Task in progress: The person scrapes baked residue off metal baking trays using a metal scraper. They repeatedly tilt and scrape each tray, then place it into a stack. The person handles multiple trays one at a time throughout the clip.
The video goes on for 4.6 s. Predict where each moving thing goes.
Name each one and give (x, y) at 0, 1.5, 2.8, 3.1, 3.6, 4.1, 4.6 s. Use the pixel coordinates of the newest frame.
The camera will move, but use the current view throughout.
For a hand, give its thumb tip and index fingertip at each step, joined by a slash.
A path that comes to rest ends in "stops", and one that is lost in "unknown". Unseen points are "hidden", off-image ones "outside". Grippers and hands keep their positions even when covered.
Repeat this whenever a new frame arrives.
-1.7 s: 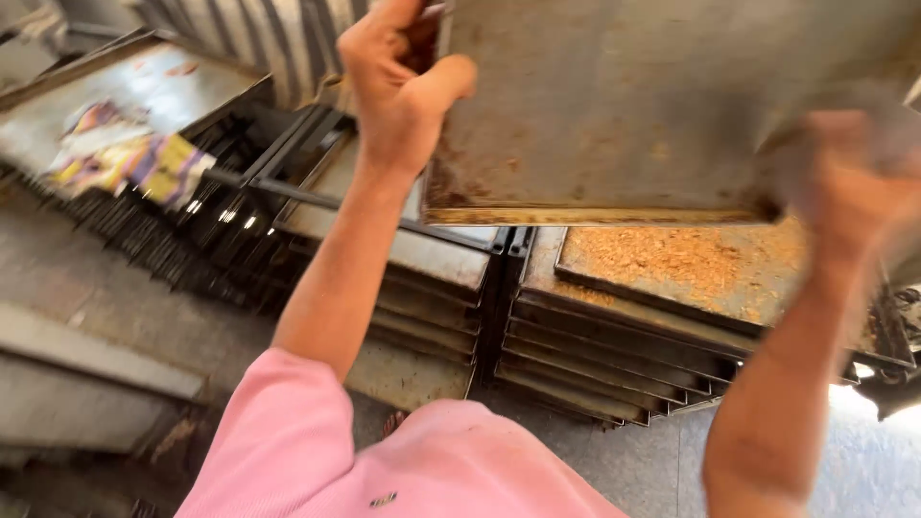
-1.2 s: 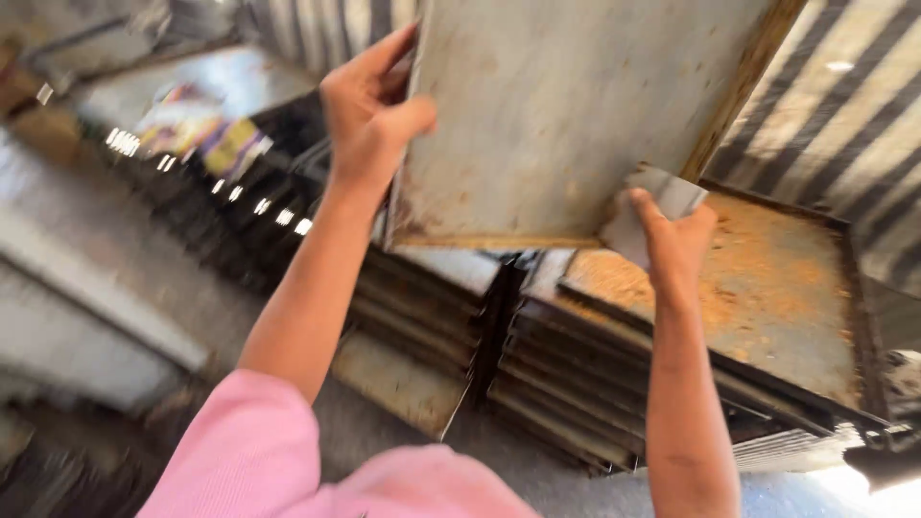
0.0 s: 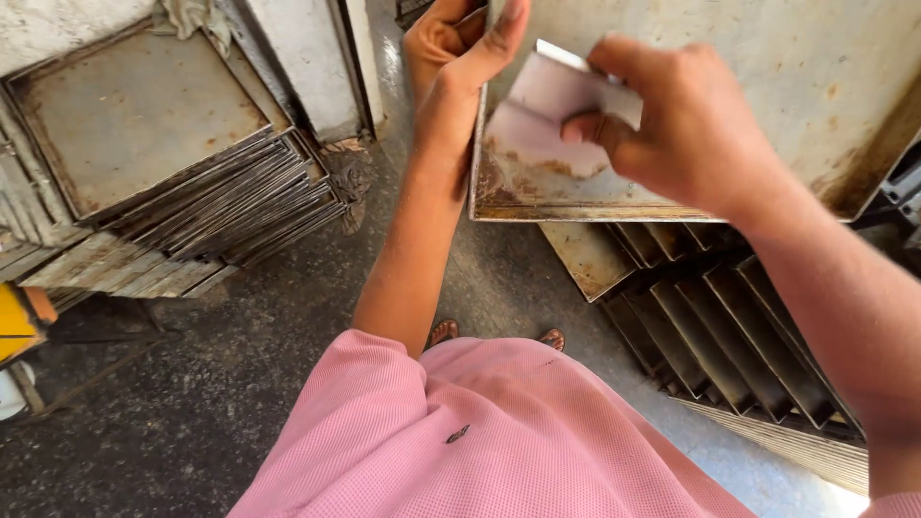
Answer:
metal baking tray with rusty corners: (705, 72) (355, 107) (505, 173) (514, 166) (557, 161) (557, 161) hidden
metal baking tray with a brown streak: hidden hidden hidden hidden hidden (529, 152) (429, 133)
flat metal scraper: (554, 115) (442, 136) (607, 354) (620, 378) (600, 417) (567, 374) (595, 253)
left hand: (518, 10)/(521, 14) (268, 164)/(242, 102) (449, 206)/(449, 185) (528, 216)/(507, 189) (557, 184)/(557, 190) (561, 165)/(554, 164) (373, 142)/(372, 132)
right hand: (581, 132)/(590, 78) (415, 157)/(429, 153) (596, 340)/(605, 340) (606, 369)/(613, 369) (599, 404)/(612, 411) (560, 358)/(577, 369) (579, 247)/(593, 248)

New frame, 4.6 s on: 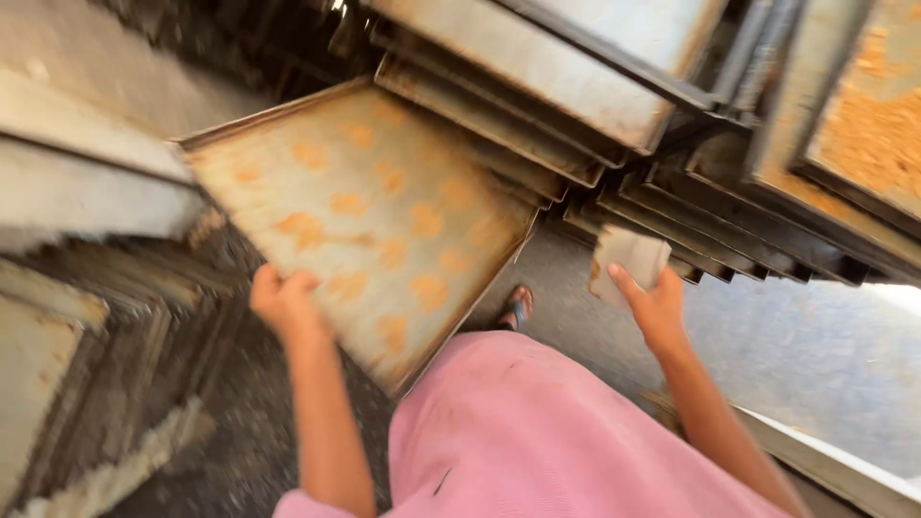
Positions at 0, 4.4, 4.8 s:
metal baking tray with a brown streak: (367, 223) outside outside
flat metal scraper: (629, 265) (573, 96) outside
left hand: (314, 277)/(304, 266) outside outside
right hand: (612, 269)/(620, 255) (586, 96)/(569, 58) outside

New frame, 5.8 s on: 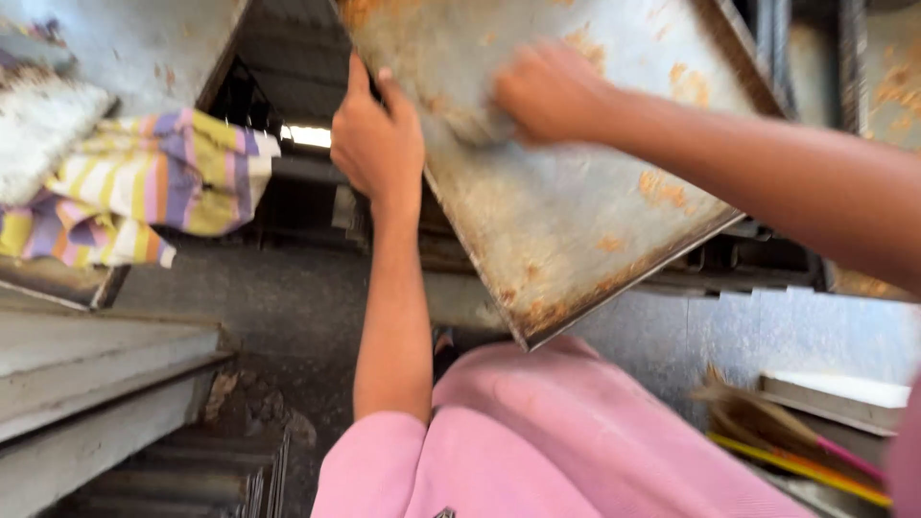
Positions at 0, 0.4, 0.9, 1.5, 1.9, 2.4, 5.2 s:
metal baking tray with a brown streak: (554, 129) (594, 117) (561, 128) (559, 119) (546, 108) (545, 98) hidden
flat metal scraper: (482, 122) (521, 238) (660, 157) (670, 173) (532, 1) (664, 79) (478, 251)
left hand: (383, 66)/(351, 39) (377, 57)/(368, 74) (374, 57)/(347, 29) (387, 54)/(356, 29) (380, 47)/(363, 17) (365, 33)/(364, 52) unknown
right hand: (529, 117)/(517, 109) (554, 233)/(537, 225) (681, 154)/(657, 136) (683, 170)/(662, 153) (573, 21)/outside (681, 91)/(667, 63) (508, 273)/(516, 259)

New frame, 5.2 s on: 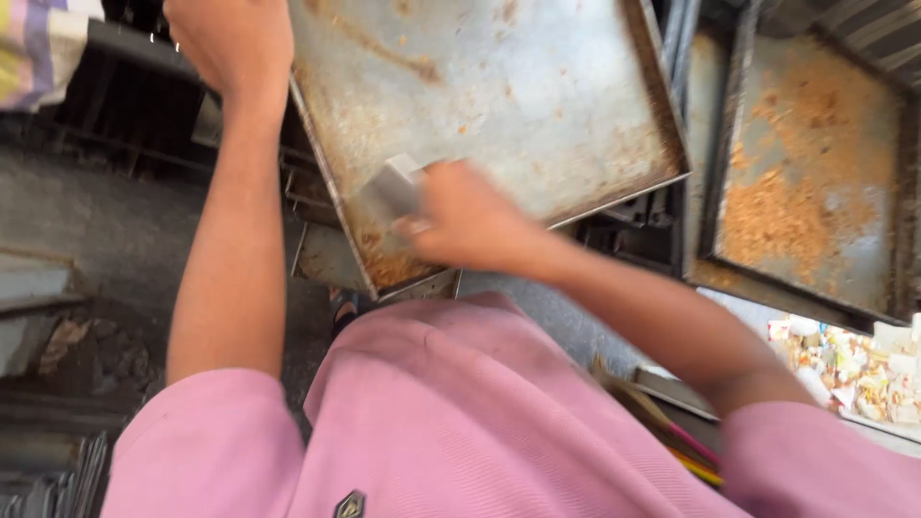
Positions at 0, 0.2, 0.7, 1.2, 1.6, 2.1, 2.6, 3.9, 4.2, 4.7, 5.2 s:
metal baking tray with a brown streak: hidden (477, 84) (475, 60) (479, 73) (465, 86) (428, 92) (446, 59) (432, 69) (431, 79) (423, 62) (441, 42)
flat metal scraper: (399, 194) (559, 160) outside outside outside outside (371, 117) (356, 47) outside (469, 97) outside
right hand: (429, 218)/(439, 208) (536, 154)/(539, 131) outside outside outside outside (372, 158)/(372, 144) (380, 29)/(366, 39) outside (482, 112)/(460, 91) outside

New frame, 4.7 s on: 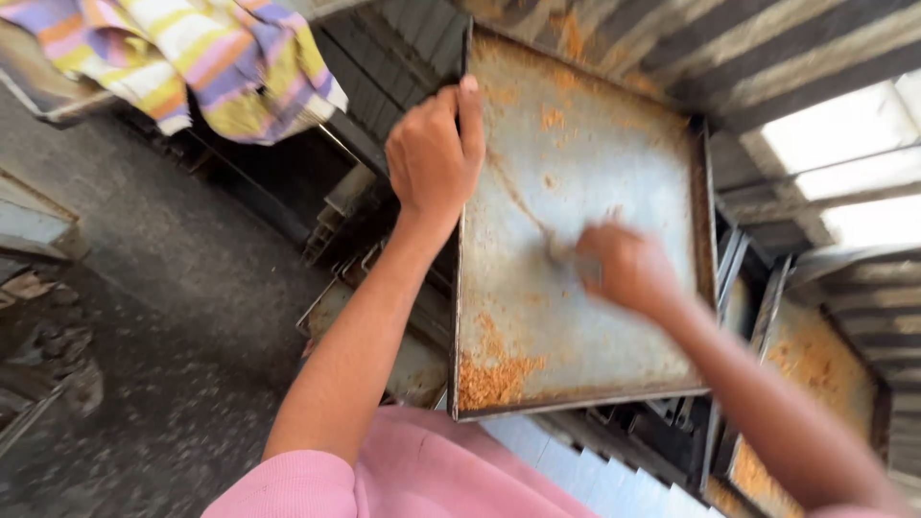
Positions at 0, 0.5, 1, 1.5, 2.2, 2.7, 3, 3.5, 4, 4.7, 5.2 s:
metal baking tray with a brown streak: (578, 230) (576, 212) (581, 209) (653, 240) outside outside outside outside outside outside outside
flat metal scraper: (571, 255) (516, 135) (720, 349) (764, 445) outside outside outside outside outside (908, 451) outside
left hand: (468, 82)/(463, 116) (451, 59)/(442, 79) (479, 179)/(451, 151) (585, 308)/(578, 225) outside outside outside outside outside outside outside
right hand: (577, 270)/(566, 248) (533, 155)/(526, 145) (713, 348)/(729, 340) (785, 449)/(790, 449) outside outside outside outside outside (918, 440)/(919, 434) outside

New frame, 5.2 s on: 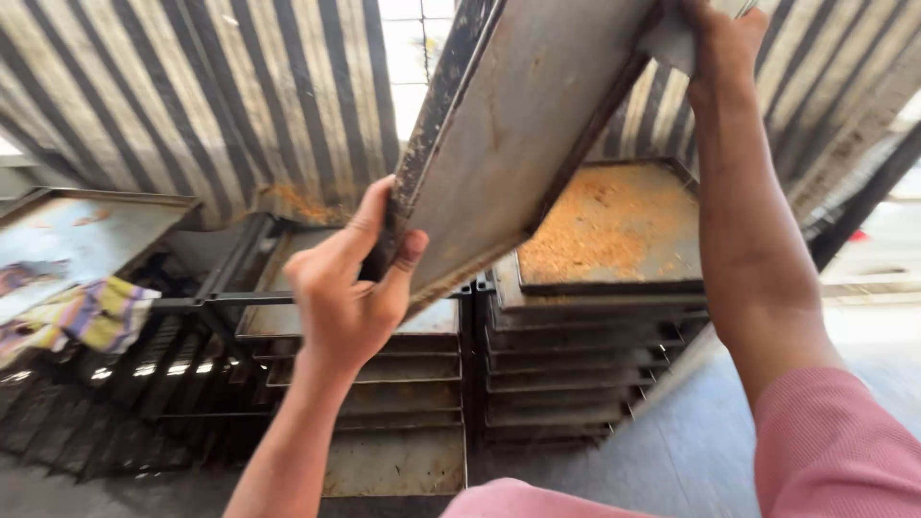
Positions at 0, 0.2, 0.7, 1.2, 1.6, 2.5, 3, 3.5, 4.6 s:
metal baking tray with a brown streak: (525, 122) (574, 98) (608, 123) (566, 145) (573, 156) (603, 162) (580, 185) (375, 387) outside
flat metal scraper: (688, 32) outside outside (581, 208) (537, 223) (665, 178) (609, 202) (679, 210) (523, 412)
left hand: (423, 219)/(384, 167) (472, 192)/(432, 149) (521, 157)/(485, 127) (518, 139)/(456, 105) (523, 146)/(468, 105) (539, 157)/(485, 116) (534, 181)/(488, 144) outside outside
right hand: outside outside outside (555, 222)/(548, 213) (525, 236)/(528, 233) (651, 188)/(673, 190) (590, 196)/(594, 183) (670, 192)/(672, 176) (506, 425)/(512, 387)

